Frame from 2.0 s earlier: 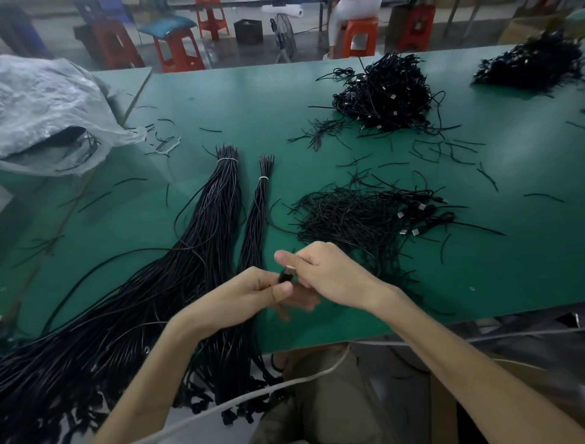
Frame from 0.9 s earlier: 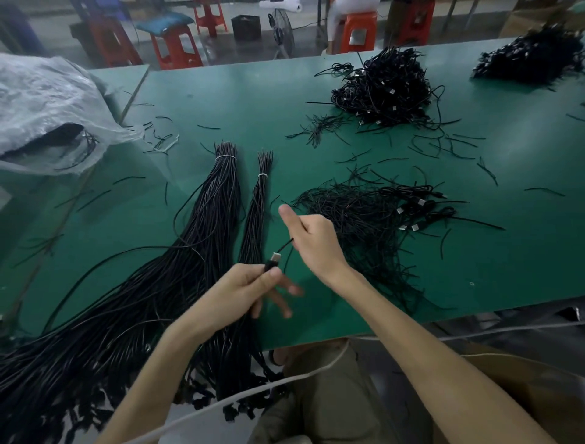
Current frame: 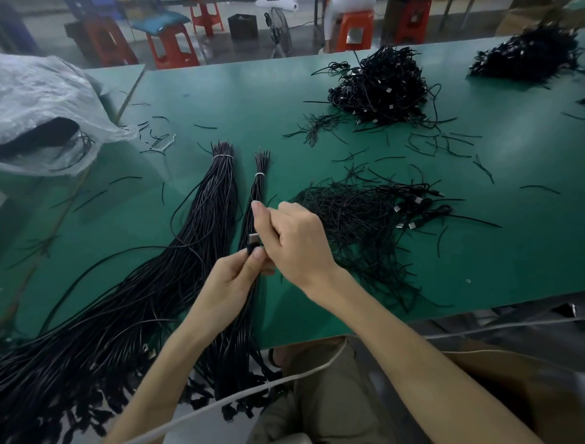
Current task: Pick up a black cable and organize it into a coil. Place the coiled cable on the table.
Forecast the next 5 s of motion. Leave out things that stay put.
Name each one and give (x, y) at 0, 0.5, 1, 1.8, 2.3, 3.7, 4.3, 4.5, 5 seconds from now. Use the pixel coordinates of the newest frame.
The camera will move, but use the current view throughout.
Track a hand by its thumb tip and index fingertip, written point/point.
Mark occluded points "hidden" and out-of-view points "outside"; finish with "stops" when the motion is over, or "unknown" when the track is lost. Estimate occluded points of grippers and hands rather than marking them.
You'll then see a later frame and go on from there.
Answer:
black USB cable: (255, 245) (236, 244) (245, 243) (262, 252) (264, 266) (266, 227) stops
black twist tie: hidden hidden hidden hidden hidden hidden (338, 210) (353, 188) (304, 204)
left hand: (262, 248)/(282, 260) (218, 217)/(244, 206) (242, 227)/(259, 241) (257, 256)/(264, 260) (258, 267)/(262, 259) (261, 231)/(253, 252) (263, 235)/(256, 254) stops
right hand: (262, 202)/(277, 238) (259, 243)/(271, 277) (249, 258)/(253, 251) (258, 275)/(257, 252) (278, 268)/(267, 256) (333, 214)/(347, 207) (340, 207)/(340, 211) (351, 187)/(352, 190) (308, 205)/(307, 206)

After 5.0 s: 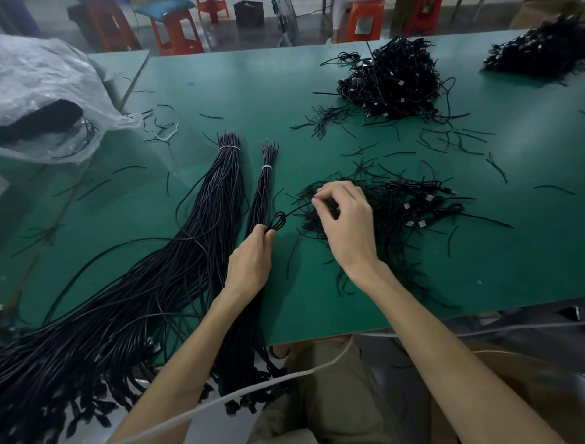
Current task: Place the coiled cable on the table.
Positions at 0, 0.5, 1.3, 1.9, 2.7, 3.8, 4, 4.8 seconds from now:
black USB cable: (275, 223) (275, 224) (275, 224) (273, 230) (275, 235) (281, 231) (287, 233) (285, 228)
black twist tie: (314, 200) (287, 233) (272, 232) (267, 241) (270, 244) (284, 233) (292, 234) (289, 232)
left hand: (270, 230)/(261, 249) (269, 230)/(261, 248) (265, 224)/(270, 248) (265, 228)/(270, 250) (263, 230)/(265, 252) (263, 227)/(274, 234) (272, 235)/(276, 217) (276, 228)/(273, 238)
right hand: (317, 201)/(317, 201) (287, 231)/(289, 236) (273, 228)/(288, 227) (266, 248)/(261, 214) (267, 251)/(273, 239) (289, 232)/(298, 240) (301, 234)/(302, 238) (285, 240)/(288, 243)

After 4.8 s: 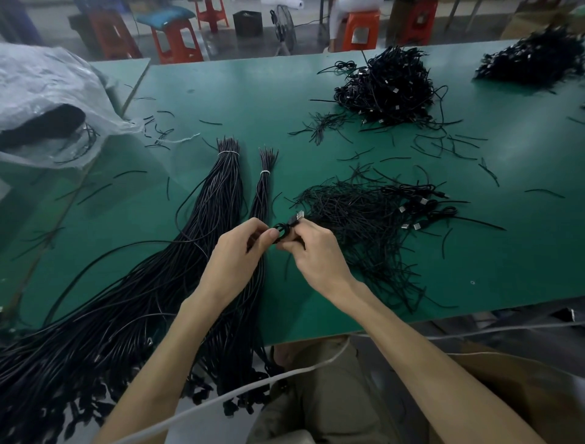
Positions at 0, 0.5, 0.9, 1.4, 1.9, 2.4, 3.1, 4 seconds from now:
black USB cable: (283, 230) (277, 232) (279, 230) (276, 226) (277, 241) (279, 239) (272, 241) (434, 197)
left hand: (275, 230)/(271, 240) (269, 226)/(266, 239) (259, 224)/(276, 212) (277, 234)/(273, 226) (269, 221)/(273, 253) (274, 252)/(284, 219) (273, 226)/(271, 248) (273, 258)/(251, 251)
right hand: (283, 242)/(286, 244) (283, 244)/(287, 248) (307, 236)/(297, 236) (297, 235)/(295, 237) (299, 239)/(292, 239) (300, 238)/(297, 240) (295, 231)/(295, 242) (431, 190)/(428, 191)

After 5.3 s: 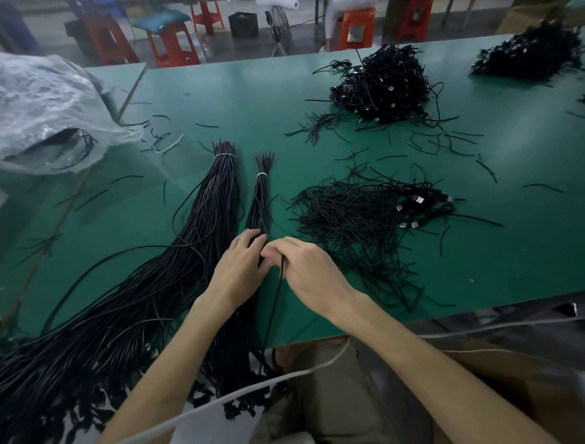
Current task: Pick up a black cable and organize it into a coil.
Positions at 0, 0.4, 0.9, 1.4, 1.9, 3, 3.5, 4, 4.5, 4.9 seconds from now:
black USB cable: (282, 267) (324, 223) (303, 194) (287, 246) (283, 225) (313, 220) (277, 239) (271, 251) (278, 235) (241, 256)
left hand: (269, 256)/(265, 235) (297, 246)/(310, 271) (225, 201)/(256, 191) (236, 220)/(249, 214) (265, 260)/(281, 223) (241, 248)/(244, 219) (257, 212)/(300, 219) (251, 200)/(272, 221) (273, 221)/(300, 219) (224, 219)/(253, 217)
right hand: (274, 250)/(267, 254) (328, 175)/(317, 207) (376, 192)/(360, 214) (296, 290)/(297, 277) (290, 243)/(290, 232) (334, 227)/(316, 241) (288, 244)/(279, 264) (286, 259)/(300, 289) (289, 232)/(295, 270) (249, 290)/(249, 314)

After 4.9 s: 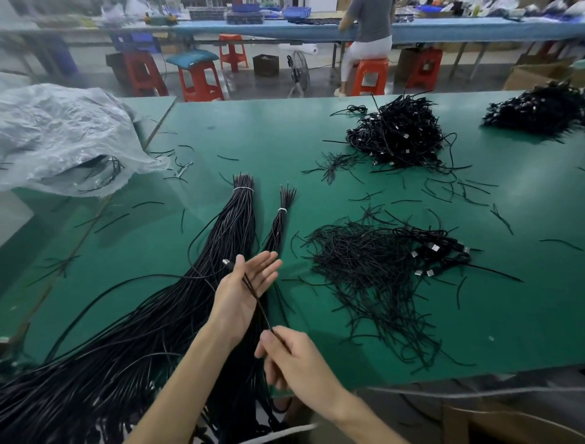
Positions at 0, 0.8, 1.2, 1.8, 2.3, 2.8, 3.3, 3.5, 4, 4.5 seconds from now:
black USB cable: (255, 295) (286, 274) (264, 283) (272, 279) (260, 288) (292, 285) (288, 286) (287, 284) (300, 290) (290, 303)
left hand: (241, 255)/(269, 255) (289, 269)/(313, 274) (260, 241)/(275, 279) (261, 252)/(294, 249) (259, 248)/(275, 261) (295, 254)/(316, 284) (306, 283)/(321, 298) (301, 284)/(320, 296) (303, 295)/(309, 293) (302, 308)/(293, 303)
right hand: (262, 334)/(259, 360) (297, 261)/(302, 297) (302, 270)/(327, 306) (285, 263)/(286, 299) (282, 299)/(291, 315) (287, 306)/(282, 268) (295, 308)/(289, 280) (301, 307)/(291, 278) (301, 303)/(304, 275) (314, 306)/(301, 301)

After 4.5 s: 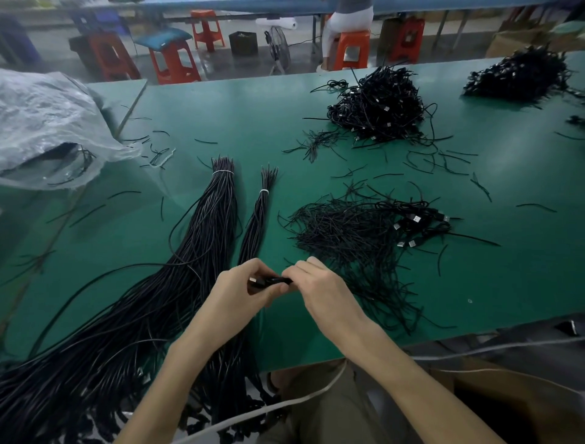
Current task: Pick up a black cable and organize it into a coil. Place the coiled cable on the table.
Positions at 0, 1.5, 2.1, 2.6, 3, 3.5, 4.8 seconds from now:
black USB cable: (273, 281) (270, 247) (269, 245) (272, 248) stops
black twist tie: hidden (335, 210) (269, 244) (282, 257) (346, 223) (354, 229) (284, 258)
left hand: (285, 285)/(277, 281) (262, 252)/(268, 273) stops
right hand: (298, 283)/(285, 278) (335, 211)/(338, 208) (272, 245)/(277, 240) (280, 257)/(284, 253) (347, 223)/(351, 221) (355, 228)/(360, 228) (285, 258)/(292, 259)

